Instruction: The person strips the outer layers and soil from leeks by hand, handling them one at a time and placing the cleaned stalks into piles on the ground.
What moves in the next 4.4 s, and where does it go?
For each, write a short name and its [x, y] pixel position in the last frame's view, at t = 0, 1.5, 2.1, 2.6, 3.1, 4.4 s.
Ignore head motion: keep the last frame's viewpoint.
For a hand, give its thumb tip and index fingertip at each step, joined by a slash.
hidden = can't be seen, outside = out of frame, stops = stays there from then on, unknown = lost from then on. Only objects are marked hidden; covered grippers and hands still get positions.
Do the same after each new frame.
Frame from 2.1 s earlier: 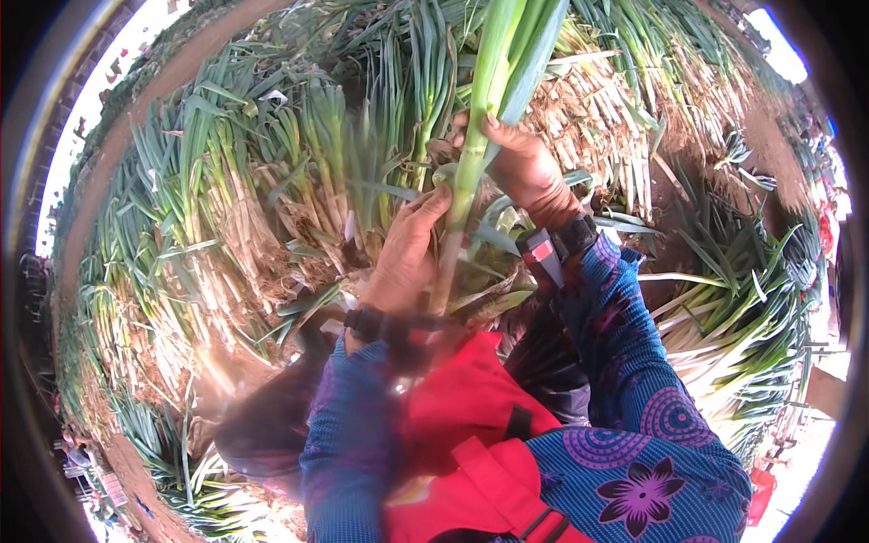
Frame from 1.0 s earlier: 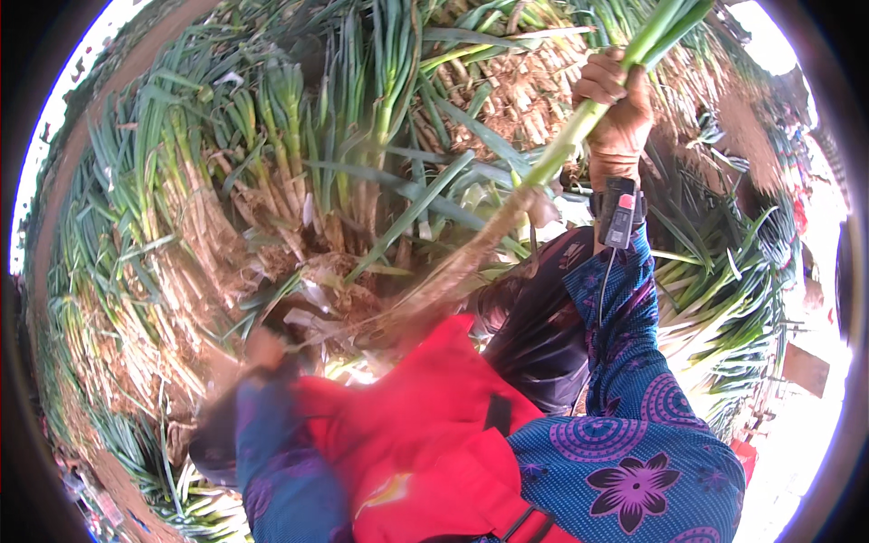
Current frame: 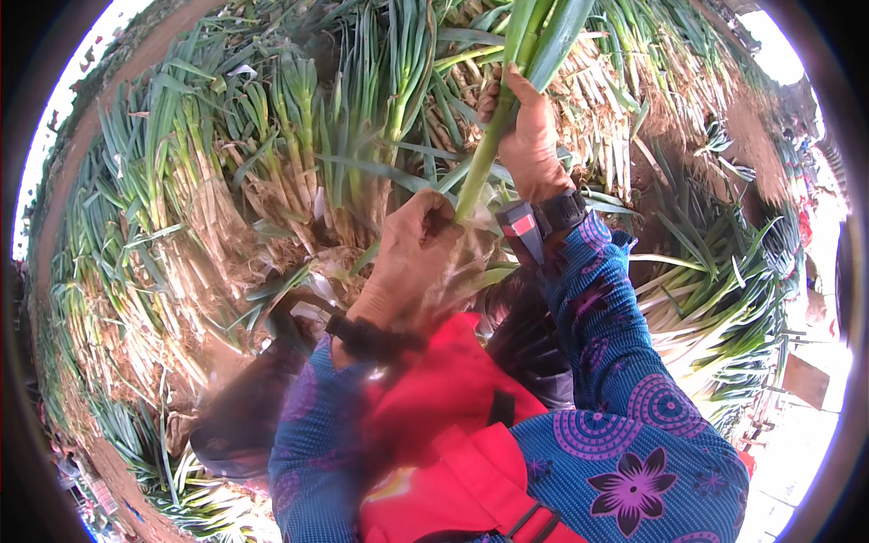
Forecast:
leek with thick pale green stalk: [487, 147] [498, 154] [595, 170] [730, 249] hidden hidden
left hand: [454, 228]/[448, 217] [304, 355]/[293, 335] [191, 352]/[211, 346] [409, 251]/[407, 257] [442, 272]/[437, 273] [386, 271]/[388, 259]
right hand: [511, 67]/[499, 75] [560, 114]/[554, 119] [652, 133]/[641, 128] [775, 217]/[770, 215] [658, 224]/[655, 221] [456, 114]/[447, 122]

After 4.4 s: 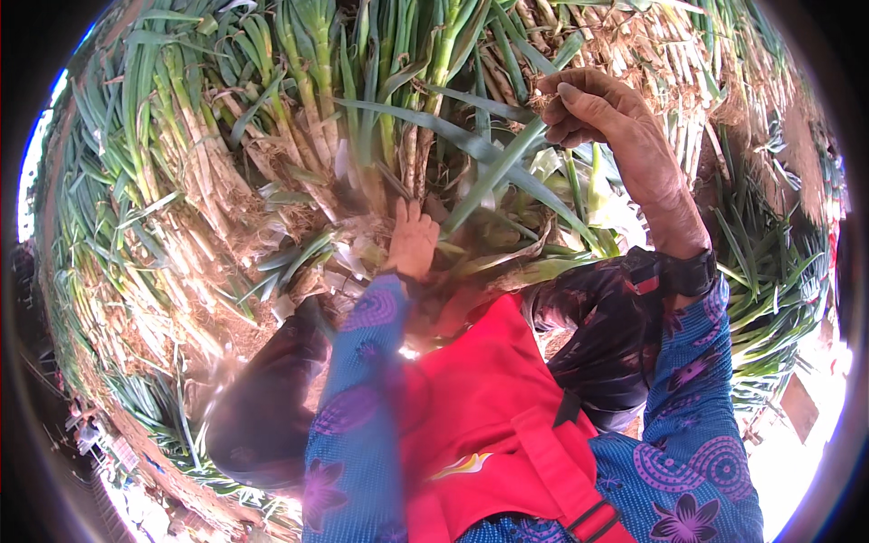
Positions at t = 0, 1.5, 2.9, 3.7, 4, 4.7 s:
slender leek with bright green leaves: hidden [422, 119] [282, 258] [333, 226] [413, 226] [488, 142]
left hand: [423, 240]/[426, 225] [435, 163]/[432, 164] [330, 456]/[320, 429] [329, 400]/[337, 385] [362, 468]/[352, 439] [463, 182]/[435, 145]
right hand: [570, 89]/[546, 91] [574, 100]/[556, 99] [311, 131]/[307, 128] [504, 185]/[496, 191] [415, 162]/[395, 178] [548, 107]/[504, 83]

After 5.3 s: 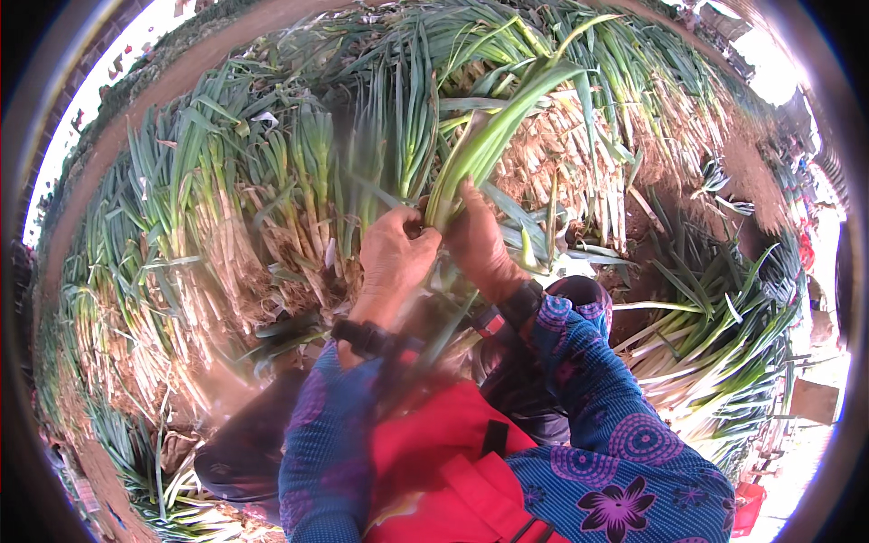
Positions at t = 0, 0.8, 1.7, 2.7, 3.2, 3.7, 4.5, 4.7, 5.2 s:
slender leek with bright green leaves: [437, 217] [447, 213] [467, 246] [473, 248] [479, 258] [575, 215] [497, 229] [495, 226] [479, 215]
left hand: [433, 231]/[416, 220] [442, 229]/[435, 217] [427, 248]/[443, 243] [462, 293]/[466, 272] [440, 313]/[449, 309] [293, 354]/[289, 352] [469, 290]/[457, 271] [468, 283]/[454, 272] [446, 269]/[438, 259]
right hand: [468, 179]/[436, 183] [477, 179]/[445, 179] [479, 186]/[457, 204] [472, 202]/[460, 224] [488, 191]/[483, 231] [600, 158]/[578, 161] [511, 176]/[487, 192] [514, 173]/[485, 183] [528, 162]/[492, 162]

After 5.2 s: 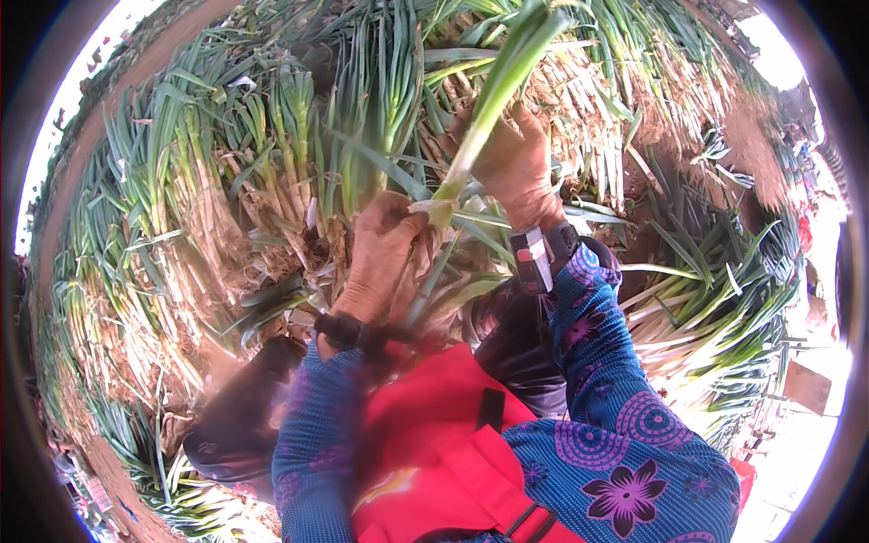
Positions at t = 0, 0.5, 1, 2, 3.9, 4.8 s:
slender leek with bright green leaves: [464, 160] [439, 151] [448, 158] [537, 145] [540, 146] [500, 147]
left hand: [429, 219]/[420, 209] [440, 215]/[429, 198] [441, 226]/[434, 216] [154, 366]/[152, 361] [233, 334]/[226, 326] [251, 307]/[236, 280]
right hand: [519, 104]/[478, 103] [462, 117]/[431, 133] [468, 123]/[447, 134] [600, 112]/[591, 114] [613, 113]/[587, 108] [561, 131]/[537, 125]

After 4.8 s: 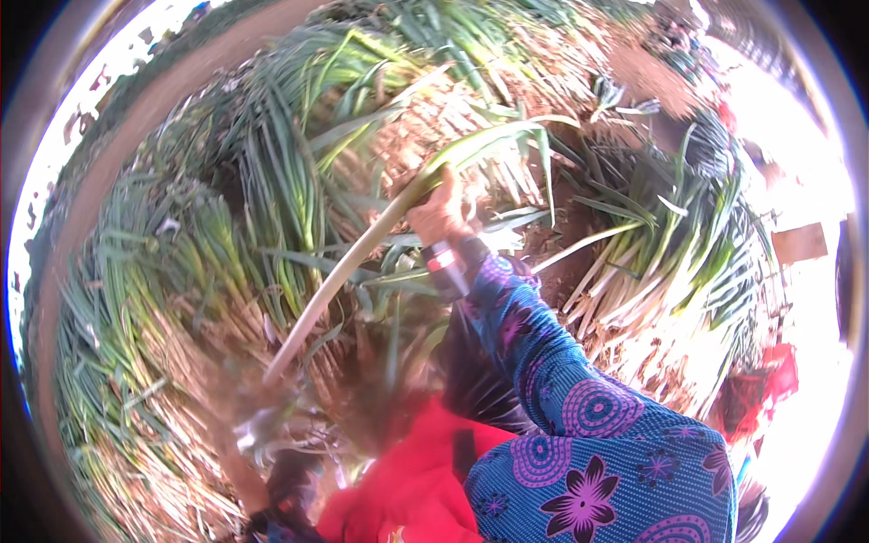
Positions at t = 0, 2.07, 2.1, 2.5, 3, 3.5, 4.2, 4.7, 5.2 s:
large leek with blue-green leaves: [276, 280] [276, 280] [276, 280] [276, 280] [288, 281] [310, 263] [328, 310] [285, 257] [199, 331]
left hand: [248, 423]/[227, 403] [257, 393]/[257, 382] [251, 393]/[250, 385] [217, 402]/[215, 391] [219, 402]/[224, 395] [228, 396]/[232, 388] [305, 311]/[309, 280] [241, 230]/[254, 232] [184, 272]/[195, 269]
right hand: [451, 164]/[426, 169] [427, 158]/[416, 165] [406, 158]/[396, 165] [333, 303]/[334, 305] [332, 288]/[336, 293] [359, 272]/[366, 275] [326, 355]/[323, 365] [296, 321]/[288, 330] [286, 342]/[281, 349]

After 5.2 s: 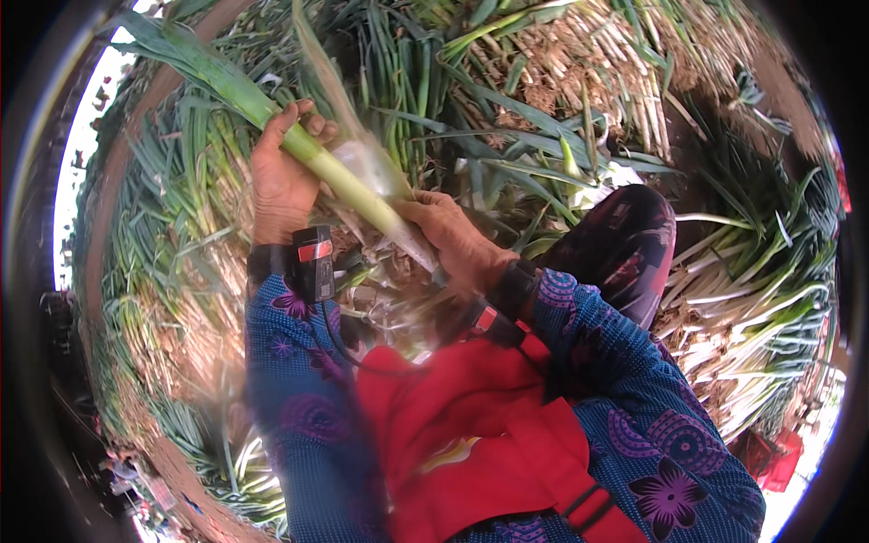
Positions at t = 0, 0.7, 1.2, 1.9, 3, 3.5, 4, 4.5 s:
large leek with blue-green leaves: [310, 152] [241, 252] [230, 309] [310, 204] [303, 200] [252, 251] [267, 244] [341, 224]
left hand: [293, 108]/[305, 108] [190, 234]/[195, 240] [193, 302]/[199, 312] [276, 207]/[295, 197] [291, 184]/[312, 170] [451, 244]/[463, 244] [208, 247]/[241, 210] [316, 224]/[331, 206]
right hand: [392, 203]/[382, 211] [475, 152]/[465, 160] [550, 122]/[547, 130] [407, 262]/[417, 273] [427, 253]/[431, 276] [426, 299]/[425, 316] [397, 279]/[407, 282] [365, 246]/[357, 230]

